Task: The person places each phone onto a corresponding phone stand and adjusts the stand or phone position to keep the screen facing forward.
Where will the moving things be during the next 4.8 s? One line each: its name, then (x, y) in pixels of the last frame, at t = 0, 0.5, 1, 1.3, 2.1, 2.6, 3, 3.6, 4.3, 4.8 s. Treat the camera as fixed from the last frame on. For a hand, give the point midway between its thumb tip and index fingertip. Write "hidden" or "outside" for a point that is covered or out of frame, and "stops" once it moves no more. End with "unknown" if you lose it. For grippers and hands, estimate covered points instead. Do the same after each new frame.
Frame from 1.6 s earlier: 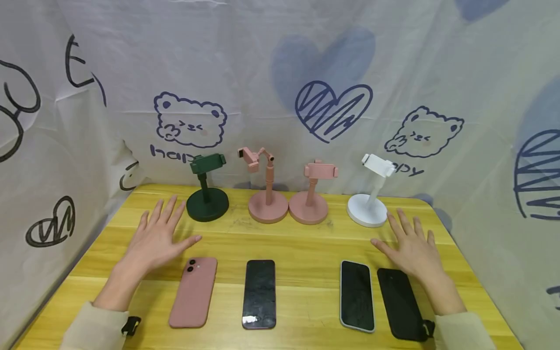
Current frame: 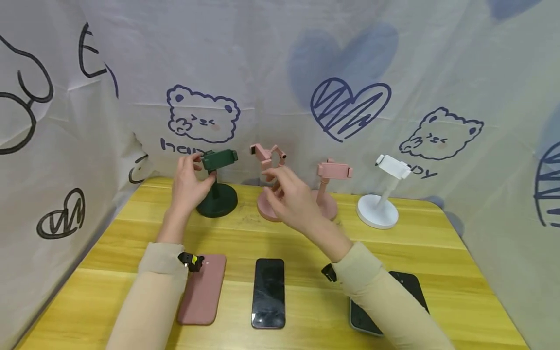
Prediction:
dark green phone stand: (215, 187) (217, 187) (216, 187) (220, 188) (227, 194) (228, 194) (228, 193) (230, 193) stops
left hand: (210, 164) (213, 163) (210, 162) (214, 165) (221, 169) (221, 168) (224, 171) (215, 190) (215, 244) (221, 266)
right hand: (263, 181) (236, 157) (232, 153) (231, 160) (227, 169) stops

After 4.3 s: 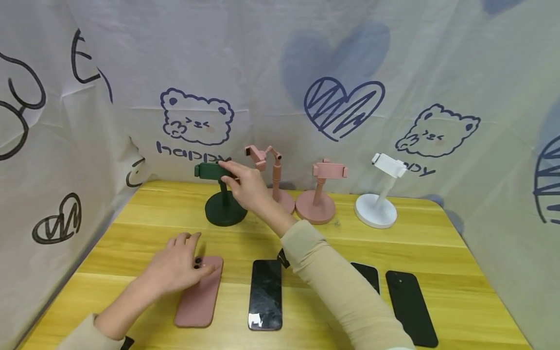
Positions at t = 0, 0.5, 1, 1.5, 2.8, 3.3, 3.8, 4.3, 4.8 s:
phone in pink case: (200, 294) (201, 295) (200, 295) (206, 271) (246, 200) (261, 206) (266, 203) (278, 195) (279, 194)
left hand: (212, 246) (217, 268) (218, 269) (218, 249) (252, 197) (267, 201) (270, 202) (275, 205) (274, 202)
right hand: (223, 170) (222, 170) (222, 170) (222, 170) (269, 191) (273, 195) (280, 194) (294, 188) (298, 188)

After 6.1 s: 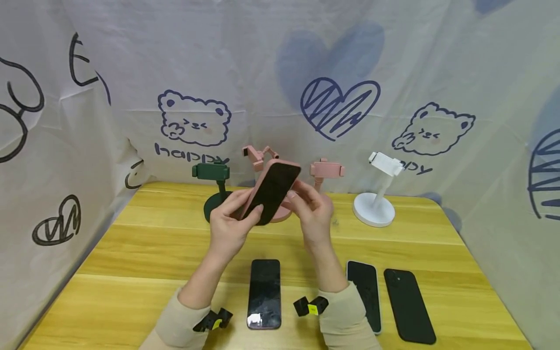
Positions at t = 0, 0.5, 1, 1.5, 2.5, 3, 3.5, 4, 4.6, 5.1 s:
phone in pink case: (270, 193) (272, 194) (274, 192) (273, 195) (276, 193) (277, 193) (272, 180) (261, 150) (232, 131) (220, 142)
left hand: (260, 197) (260, 195) (259, 194) (258, 194) (189, 164) (197, 167) stops
right hand: (287, 186) (284, 192) (285, 191) (279, 195) (283, 194) (283, 193) (280, 181) (267, 155) (239, 137) (229, 144)

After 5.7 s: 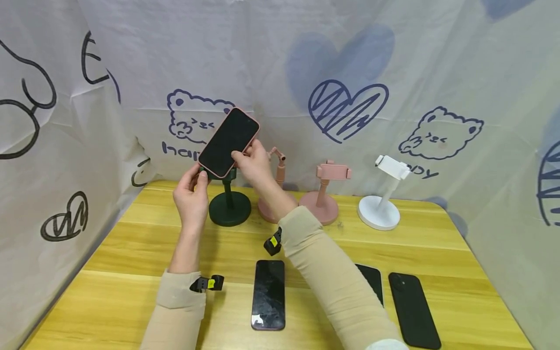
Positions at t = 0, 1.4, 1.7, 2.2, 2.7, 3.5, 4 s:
phone in pink case: (228, 143) (225, 143) (223, 145) (219, 146) stops
right hand: (237, 146) (235, 147) (233, 147) (228, 148) (229, 147) (230, 122) (229, 124)

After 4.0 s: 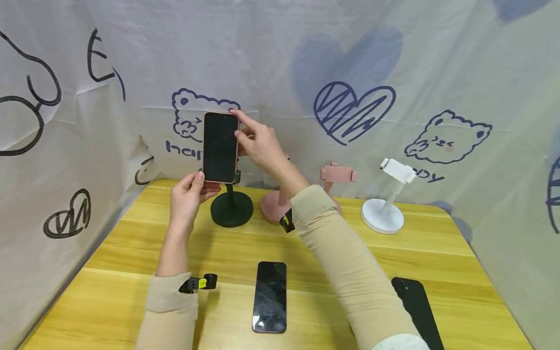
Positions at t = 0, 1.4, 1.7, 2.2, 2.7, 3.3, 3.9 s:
right hand: (234, 124) (233, 126) (234, 127) (233, 128) (233, 129) (232, 131) (232, 135)

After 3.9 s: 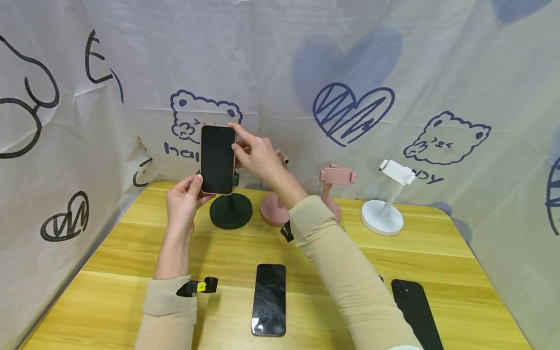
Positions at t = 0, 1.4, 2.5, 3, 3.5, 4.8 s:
phone in pink case: (218, 159) (218, 171) stops
pink phone stand with jointed arm: (273, 205) (273, 205) (273, 205) (273, 205) (273, 205) (282, 188)
left hand: (206, 175) (206, 175) (206, 173) (206, 173) (206, 172) (195, 164)
right hand: (231, 136) (230, 147) (232, 147) (249, 149) (279, 162) (282, 169)

